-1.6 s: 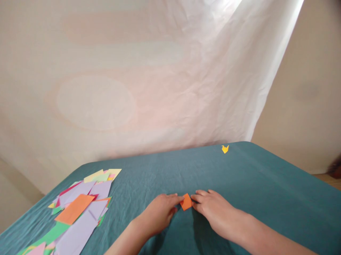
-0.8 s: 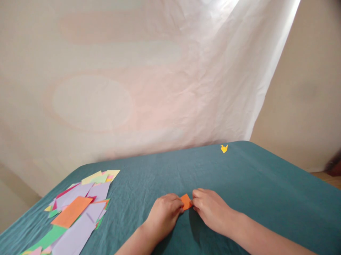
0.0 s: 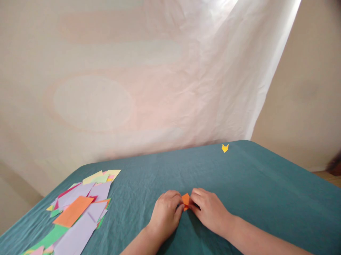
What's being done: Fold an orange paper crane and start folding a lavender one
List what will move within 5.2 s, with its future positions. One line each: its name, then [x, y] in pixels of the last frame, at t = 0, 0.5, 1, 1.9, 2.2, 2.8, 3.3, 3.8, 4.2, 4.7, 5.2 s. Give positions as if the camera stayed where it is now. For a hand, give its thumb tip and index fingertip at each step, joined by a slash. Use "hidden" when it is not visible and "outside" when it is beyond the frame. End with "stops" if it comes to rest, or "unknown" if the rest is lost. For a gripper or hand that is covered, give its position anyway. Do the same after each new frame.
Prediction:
small folded orange paper: [185, 201] [186, 201] [186, 201] [186, 201] [186, 202] [186, 198] stops
left hand: [181, 205]/[184, 208] [180, 202]/[182, 206] [180, 201]/[181, 205] [180, 202]/[180, 202] [179, 203]/[181, 201] [180, 202]/[181, 199] [178, 197]/[179, 194] [181, 210]/[186, 201] [177, 209]/[187, 200] [174, 211]/[187, 200] [171, 215]/[185, 201]
right hand: [192, 203]/[193, 208] [194, 201]/[193, 206] [194, 200]/[194, 205] [195, 202]/[195, 204] [195, 202]/[195, 204] [195, 202]/[190, 207] [196, 204]/[189, 202] [195, 204]/[189, 202] [194, 202]/[191, 202] [202, 210]/[190, 202] [208, 208]/[193, 199]

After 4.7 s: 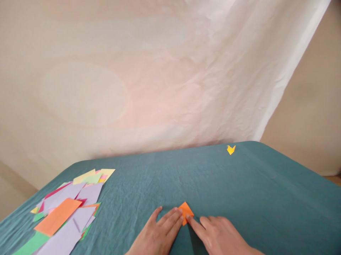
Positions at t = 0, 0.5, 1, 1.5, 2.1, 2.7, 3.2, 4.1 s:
small folded orange paper: [186, 212] [185, 213] [185, 214] [187, 220] [188, 219] [190, 224] stops
left hand: [168, 234]/[185, 220] [164, 239]/[183, 220] [163, 235]/[181, 221] [163, 233]/[183, 220] [178, 251]/[191, 231] [176, 250]/[192, 234] [180, 253]/[190, 240] [183, 253]/[195, 237]
right hand: [204, 234]/[190, 221] [212, 232]/[193, 218] [206, 211]/[192, 206] [194, 219]/[183, 215] [194, 214]/[186, 215] [194, 225]/[195, 231] [193, 222]/[196, 227] [196, 219]/[198, 223]

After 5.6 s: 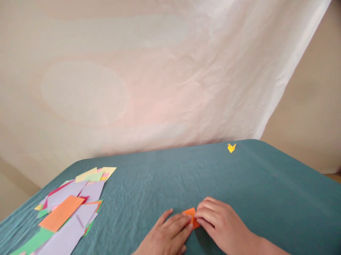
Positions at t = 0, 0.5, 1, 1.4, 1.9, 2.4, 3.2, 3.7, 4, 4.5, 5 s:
left hand: [186, 246]/[194, 227] [181, 243]/[195, 227] [182, 244]/[196, 229] [182, 245]/[195, 228] [181, 246]/[196, 227] [180, 246]/[195, 226] [184, 230]/[199, 229] [182, 236]/[202, 230] [173, 238]/[197, 233] [167, 240]/[192, 238] [169, 238]/[193, 237]
right hand: [199, 217]/[197, 224] [198, 217]/[198, 218] [199, 213]/[199, 219] [199, 213]/[198, 218] [200, 214]/[198, 219] [201, 215]/[198, 216] [198, 213]/[198, 215] [198, 213]/[198, 215] [198, 213]/[197, 215] [199, 211]/[195, 215] [205, 229]/[193, 216]

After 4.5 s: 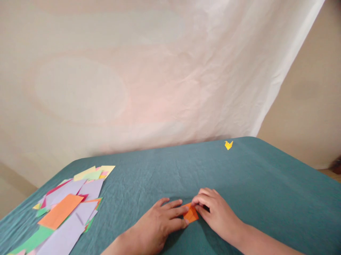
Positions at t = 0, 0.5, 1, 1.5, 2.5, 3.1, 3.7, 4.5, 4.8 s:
left hand: [166, 232]/[191, 230] [168, 231]/[192, 229] [168, 231]/[191, 230] [181, 234]/[196, 225] [180, 233]/[191, 231] [179, 231]/[190, 232] [178, 230]/[190, 232] [181, 232]/[193, 233] [181, 229]/[193, 228]
right hand: [198, 205]/[193, 209] [203, 222]/[192, 210] [207, 222]/[192, 208] [209, 220]/[192, 209] [212, 216]/[191, 207] [203, 231]/[190, 218] [210, 217]/[194, 210] [206, 216]/[201, 211] [206, 214]/[203, 213]

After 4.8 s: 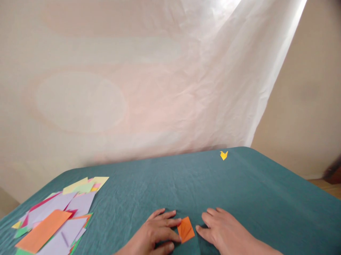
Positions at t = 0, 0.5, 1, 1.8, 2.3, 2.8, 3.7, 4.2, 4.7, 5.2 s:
small folded orange paper: [185, 230] [185, 228] [189, 216] [181, 230] [184, 221] [185, 226] [187, 222] stops
left hand: [175, 249]/[187, 247] [173, 250]/[187, 243] [174, 240]/[188, 237] [176, 231]/[178, 237] [171, 230]/[179, 221] [178, 238]/[188, 230] [182, 229]/[185, 234] [181, 225]/[183, 230] stops
right hand: [201, 232]/[198, 229] [202, 236]/[197, 236] [194, 219]/[195, 225] [187, 231]/[187, 234] [192, 227]/[193, 234] [194, 233]/[192, 237] [195, 226]/[196, 233] [195, 224]/[196, 229] stops

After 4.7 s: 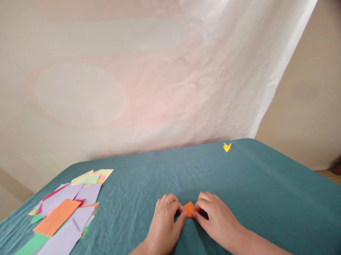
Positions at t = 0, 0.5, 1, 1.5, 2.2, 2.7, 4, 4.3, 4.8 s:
left hand: [183, 212]/[185, 217] [182, 212]/[184, 217] [183, 211]/[184, 217] [181, 211]/[183, 217] [183, 211]/[184, 217] [183, 212]/[184, 217] [182, 210]/[182, 216] [184, 211]/[185, 213] [188, 214]/[193, 212]
right hand: [197, 211]/[198, 216] [197, 211]/[198, 216] [197, 211]/[198, 216] [202, 229]/[193, 224] [211, 236]/[192, 220] [202, 220]/[199, 224] [202, 212]/[200, 217] stops

